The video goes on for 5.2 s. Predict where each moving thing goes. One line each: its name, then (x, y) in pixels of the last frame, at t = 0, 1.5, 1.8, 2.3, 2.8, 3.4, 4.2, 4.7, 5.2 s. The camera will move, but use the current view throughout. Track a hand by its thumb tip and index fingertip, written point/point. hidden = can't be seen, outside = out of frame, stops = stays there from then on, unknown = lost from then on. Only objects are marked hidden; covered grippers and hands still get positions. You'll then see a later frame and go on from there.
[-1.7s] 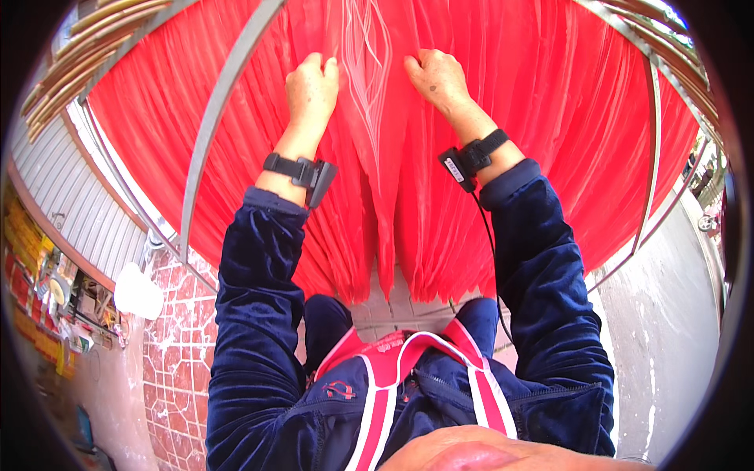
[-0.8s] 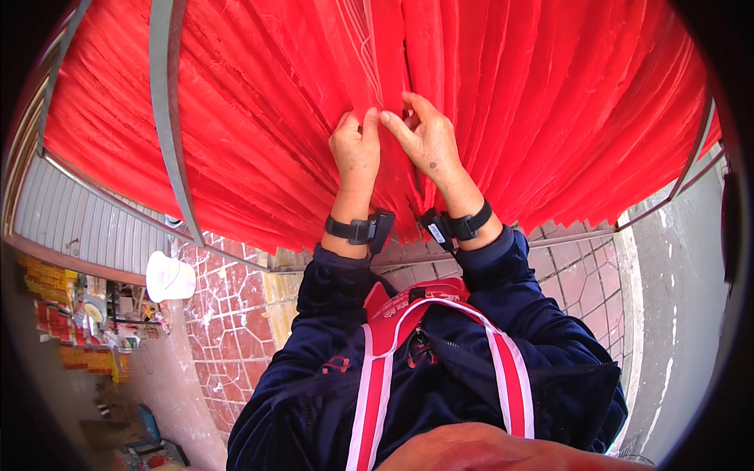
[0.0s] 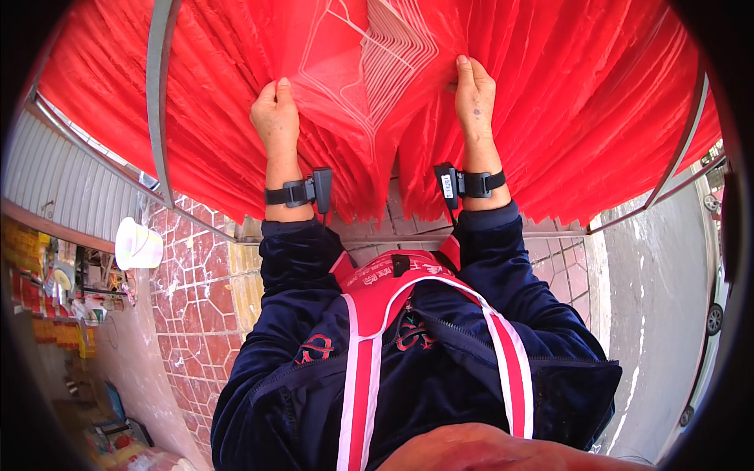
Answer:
red fabric sheet with white strands: (371, 82) (370, 106) (375, 115) (378, 131) (377, 141) (367, 154) (380, 151) (382, 159) (386, 173)
left hand: (283, 81)/(286, 85) (367, 128)/(360, 129) (346, 131)/(347, 130) (302, 138)/(304, 136) (265, 146)/(266, 148) (313, 157)/(318, 160) (370, 173)/(364, 174) (344, 187)/(346, 186) (315, 196)/(315, 196)
right hand: (462, 56)/(450, 62) (374, 132)/(384, 131) (404, 127)/(398, 128) (451, 124)/(443, 125) (490, 130)/(483, 129) (424, 154)/(422, 161) (396, 172)/(398, 177) (422, 173)/(420, 171) (467, 175)/(466, 173)

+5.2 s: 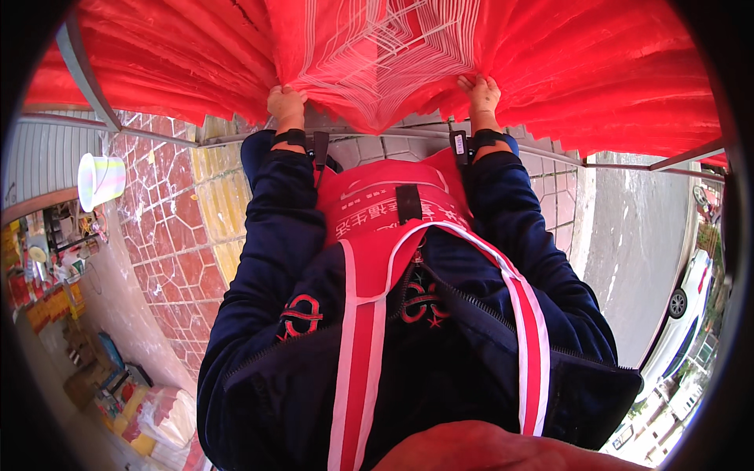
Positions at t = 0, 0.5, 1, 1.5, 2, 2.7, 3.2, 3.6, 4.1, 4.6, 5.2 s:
red fabric sheet with white strands: (379, 57) (380, 60) (385, 62) (384, 33) outside outside outside hidden hidden hidden hidden
left hand: (286, 84)/(286, 84) (254, 95)/(254, 98) (247, 96)/(246, 99) (261, 100)/(261, 106) (332, 103)/(325, 108) (348, 103)/(340, 107) (350, 83)/(343, 86) outside unknown
right hand: (478, 73)/(477, 71) (510, 83)/(507, 80) (529, 97)/(530, 89) (515, 96)/(513, 96) (459, 86)/(459, 87) (426, 3)/(421, 8) unknown

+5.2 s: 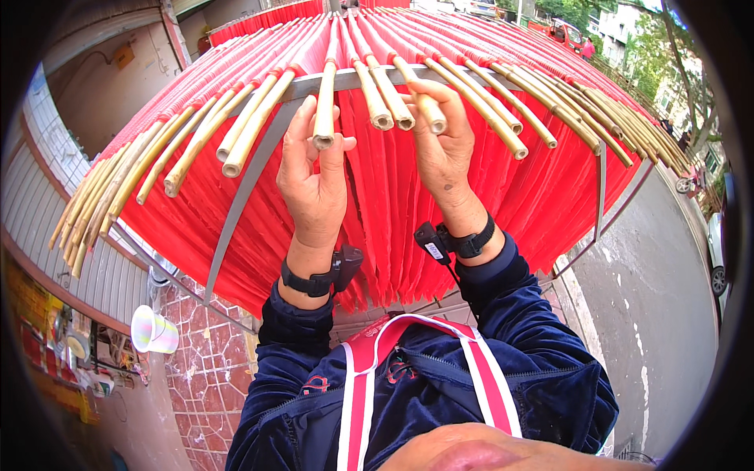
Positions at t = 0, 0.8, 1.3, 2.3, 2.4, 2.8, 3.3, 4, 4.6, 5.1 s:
red fabric sheet with white strands: hidden hidden hidden (351, 187) (351, 187) (349, 180) (348, 172) (343, 164) (338, 175) (346, 178)
bamboo pole: (363, 75) (361, 74) (363, 73) (393, 70) stops
bamboo pole: (379, 73) (383, 73) (405, 67) stops
bamboo pole: (408, 73) (425, 68) stops
left hand: (336, 135)/(309, 101) (342, 125)/(319, 90) (347, 124)/(326, 88) (319, 158)/(317, 150) (319, 154)/(315, 148) (325, 125)/(321, 133) (299, 132)/(299, 143) (323, 126)/(315, 131) (308, 140)/(305, 152) (326, 164)/(325, 169)
right hand: (412, 108)/(412, 82) (392, 115)/(403, 72) (388, 126)/(409, 84) (359, 160)/(358, 141) (356, 160)/(357, 142) (342, 125)/(349, 118) (379, 115)/(374, 120) (347, 100)/(352, 113) (351, 114)/(354, 111) (362, 157)/(363, 157)

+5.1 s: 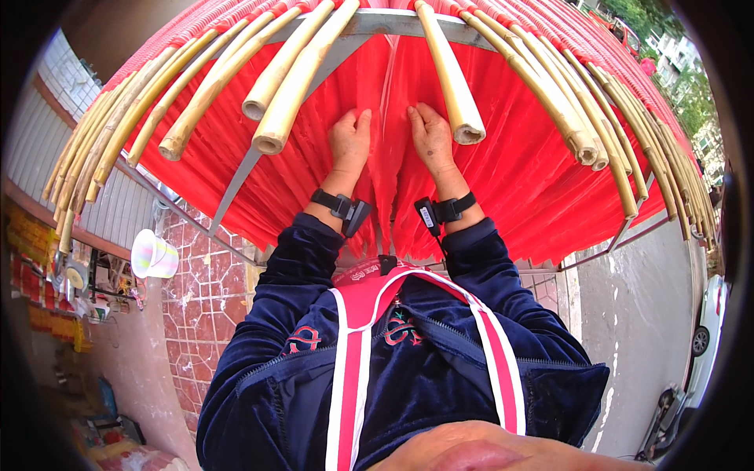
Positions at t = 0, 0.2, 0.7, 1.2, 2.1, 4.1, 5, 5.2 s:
red fabric sheet with white strands: (389, 130) (390, 125) (385, 127) (384, 124) (398, 129) (388, 160) (390, 176) (390, 174)
left hand: (369, 110)/(366, 115) (343, 112)/(338, 115) (309, 120)/(306, 124) (370, 114)/(355, 122) (336, 81)/(325, 67) (332, 188)/(334, 189) (347, 195)/(347, 193) (324, 196)/(325, 194)
right hand: (412, 111)/(412, 111) (438, 113)/(433, 113) (462, 129)/(453, 133) (397, 105)/(412, 96) (466, 86)/(464, 80) (440, 179)/(436, 181) (424, 201)/(423, 200) (444, 200)/(443, 199)

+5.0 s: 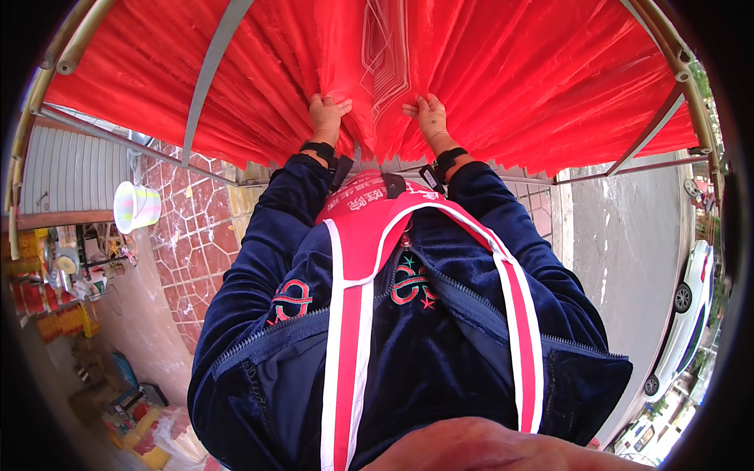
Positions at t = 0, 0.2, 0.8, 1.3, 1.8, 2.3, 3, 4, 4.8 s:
red fabric sheet with white strands: (377, 71) (377, 69) (371, 74) (378, 87) (374, 92) (374, 93) (370, 114) (373, 130) (375, 145)
left hand: (328, 94)/(328, 92) (302, 97)/(303, 95) (251, 106)/(251, 107) (331, 110)/(325, 115) (335, 106)/(327, 111) (370, 105)/(351, 107) (369, 136)/(368, 134) (300, 149)/(299, 149) (312, 163)/(309, 164)
right hand: (417, 96)/(416, 96) (440, 96)/(439, 95) (486, 97)/(481, 101) (423, 117)/(432, 118) (414, 111)/(413, 107) (411, 104)/(406, 102) (375, 138)/(384, 129) (444, 132)/(443, 129) (437, 147)/(433, 148)

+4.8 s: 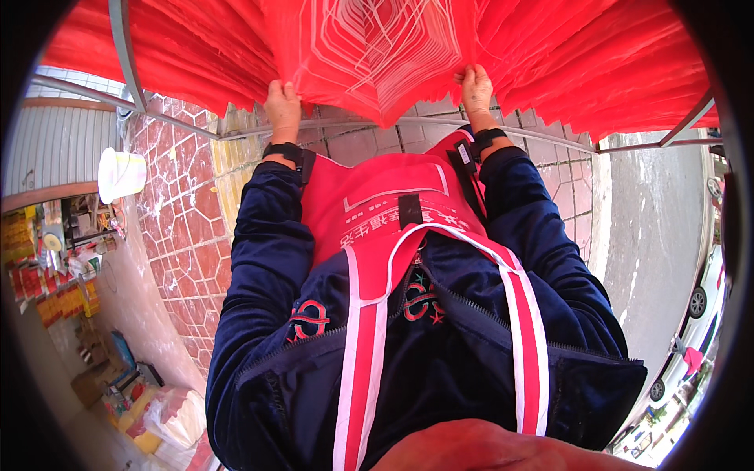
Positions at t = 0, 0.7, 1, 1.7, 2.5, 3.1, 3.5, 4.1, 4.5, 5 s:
red fabric sheet with white strands: (377, 53) (376, 55) (376, 57) (369, 60) (372, 39) (378, 29) outside outside outside outside
left hand: (288, 83)/(283, 86) (327, 85)/(322, 84) (319, 87)/(316, 83) (282, 93)/(277, 94) (231, 101)/(228, 99) (292, 98)/(286, 103) (354, 100)/(351, 102) (344, 64)/(346, 66) (329, 29)/(333, 31) (239, 3)/(249, 4)
right hand: (467, 65)/(461, 67) (425, 74)/(425, 72) (429, 74)/(427, 70) (464, 74)/(460, 72) (525, 88)/(524, 79) (500, 82)/(497, 81) (434, 72)/(429, 70) unknown

